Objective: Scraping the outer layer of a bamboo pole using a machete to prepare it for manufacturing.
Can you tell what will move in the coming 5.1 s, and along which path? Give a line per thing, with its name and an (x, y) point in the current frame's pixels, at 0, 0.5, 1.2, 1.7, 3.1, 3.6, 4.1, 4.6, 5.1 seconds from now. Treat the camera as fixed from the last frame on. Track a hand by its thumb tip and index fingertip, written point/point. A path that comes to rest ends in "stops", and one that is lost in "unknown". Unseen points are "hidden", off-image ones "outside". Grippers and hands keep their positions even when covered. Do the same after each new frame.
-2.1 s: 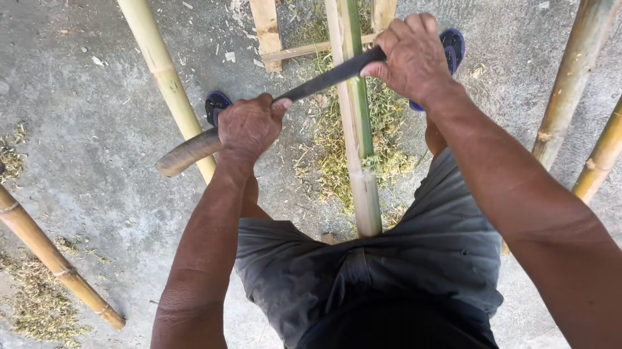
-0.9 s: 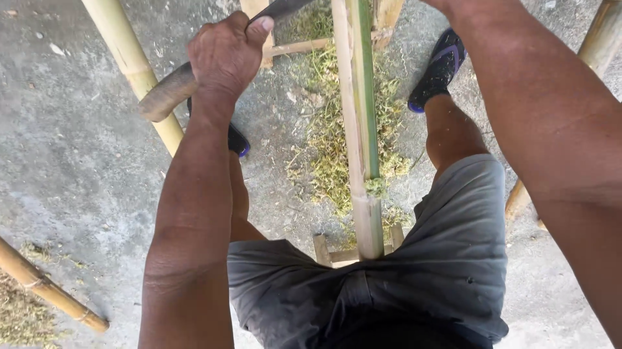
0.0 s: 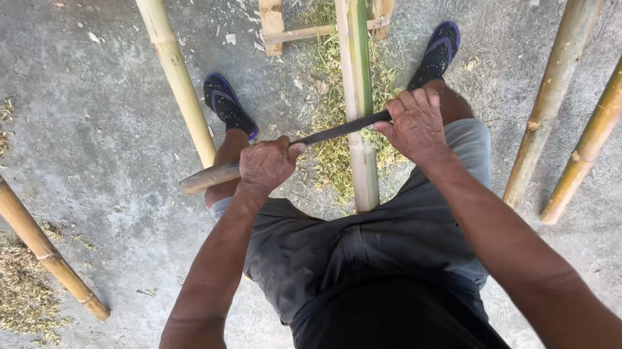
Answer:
machete with wooden handle: (309, 140) (311, 135) (314, 131) (319, 139) (326, 108) (338, 101) (338, 106) (339, 104) (330, 96)
left hand: (303, 143)/(284, 152) (303, 141)/(285, 149) (311, 141)/(291, 150) (313, 144)/(291, 149) (313, 125)/(300, 139) (336, 123)/(323, 137) (336, 127)/(323, 142) (330, 135)/(321, 144) (327, 118)/(316, 130)
right hand: (371, 129)/(387, 110) (375, 125)/(387, 105) (379, 125)/(394, 113) (381, 130)/(392, 115) (444, 75)/(469, 45) (503, 112)/(524, 101) (498, 107)/(524, 93) (493, 107)/(526, 91) (491, 108)/(523, 95)

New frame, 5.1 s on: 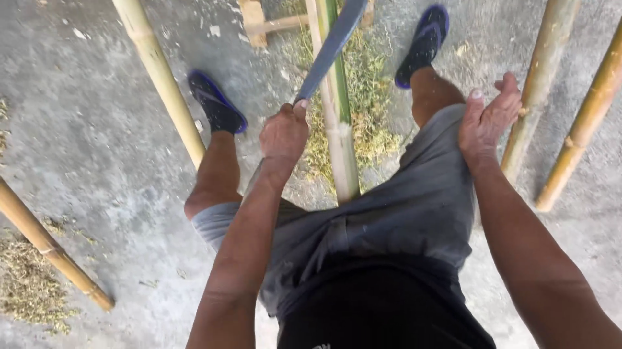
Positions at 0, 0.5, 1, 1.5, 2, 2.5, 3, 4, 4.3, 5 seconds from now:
machete with wooden handle: (309, 87) (342, 119) (328, 100) (326, 96) (316, 103) (316, 103) (330, 107) (274, 113) (306, 124) (323, 136)
left hand: (306, 110)/(297, 123) (322, 123)/(308, 133) (323, 121)/(311, 137) (320, 120)/(305, 130) (314, 125)/(302, 133) (317, 125)/(304, 136) (322, 123)/(310, 136) (272, 138)/(274, 159) (299, 144)/(293, 157) (305, 131)/(289, 136)
right hand: (474, 94)/(508, 79) (468, 93)/(503, 75) (469, 91)/(506, 73) (473, 90)/(513, 70) (470, 96)/(509, 78) (468, 93)/(506, 75) (468, 88)/(506, 72) (339, 121)/(354, 97) (358, 137)/(356, 123) (453, 114)/(491, 91)

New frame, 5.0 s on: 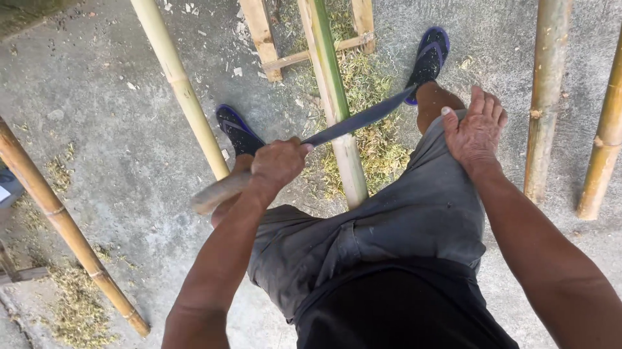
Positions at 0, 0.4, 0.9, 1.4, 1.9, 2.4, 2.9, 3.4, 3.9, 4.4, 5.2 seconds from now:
machete with wooden handle: (319, 139) (287, 117) (288, 126) (285, 137) (284, 157) (278, 169) (311, 115) (330, 132) (217, 139) (259, 104) outside
left hand: (301, 133)/(289, 141) (290, 133)/(275, 143) (288, 143)/(275, 151) (285, 157)/(270, 163) (283, 174)/(272, 180) (273, 178)/(262, 182) (306, 130)/(298, 139) (317, 144)/(308, 150) (227, 149)/(235, 163) (257, 129)/(264, 141) outside/(242, 10)
right hand: (442, 111)/(476, 87) (443, 108)/(476, 86) (444, 110)/(475, 86) (444, 108)/(475, 85) (443, 109)/(474, 85) (443, 108)/(474, 85) (442, 101)/(473, 81) (441, 105)/(470, 83) (378, 205)/(378, 198) (360, 116)/(366, 68) unknown

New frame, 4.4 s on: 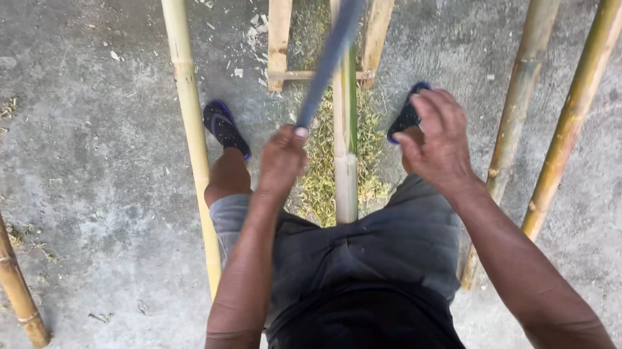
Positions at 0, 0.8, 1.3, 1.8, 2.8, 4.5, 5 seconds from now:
machete with wooden handle: (308, 109) (313, 7) (310, 8) (314, 46) (321, 148) (310, 10) (312, 10)
left hand: (301, 130)/(303, 143) (305, 12)/(287, 28) (309, 12)/(291, 21) (312, 51)/(295, 61) (316, 152)/(295, 160) (310, 1)/(289, 6) outside/(287, 4)

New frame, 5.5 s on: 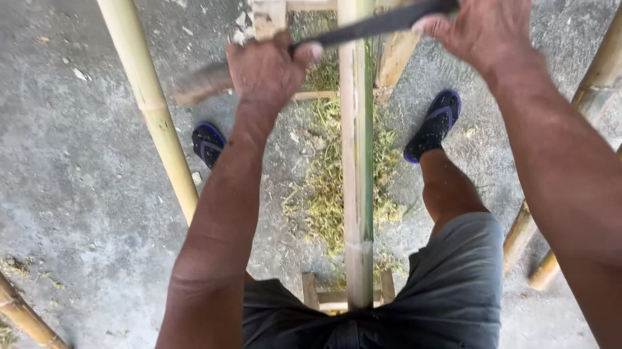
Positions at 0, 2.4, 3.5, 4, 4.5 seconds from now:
machete with wooden handle: (326, 40) (318, 74) (315, 53) (329, 144) (331, 213)
left hand: (318, 49)/(290, 59) (318, 80)/(293, 86) (313, 76)/(281, 82) (325, 153)/(295, 160) (327, 222)/(304, 224)

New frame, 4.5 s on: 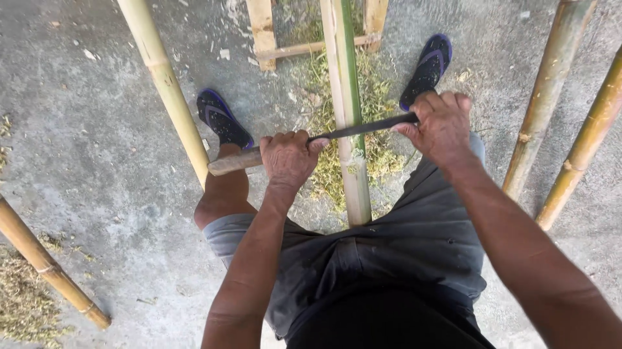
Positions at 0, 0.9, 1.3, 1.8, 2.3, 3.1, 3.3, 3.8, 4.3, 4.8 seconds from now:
machete with wooden handle: (328, 136) (325, 120) (327, 125) (327, 157) (323, 131) (322, 122) (330, 161) (332, 152) (329, 135) (337, 162)
left hand: (325, 141)/(305, 148) (328, 135)/(304, 146) (326, 137)/(303, 148) (324, 152)/(303, 160) (324, 141)/(304, 150) (319, 137)/(298, 147) (324, 159)/(306, 170) (328, 152)/(310, 162) (327, 140)/(310, 146) (338, 177)/(319, 169)
right hand: (392, 135)/(415, 116) (393, 125)/(414, 111) (392, 126)/(415, 115) (397, 153)/(416, 141) (400, 133)/(412, 126) (400, 123)/(405, 108) (400, 146)/(412, 131) (408, 140)/(411, 127) (403, 123)/(408, 110) (411, 153)/(420, 140)

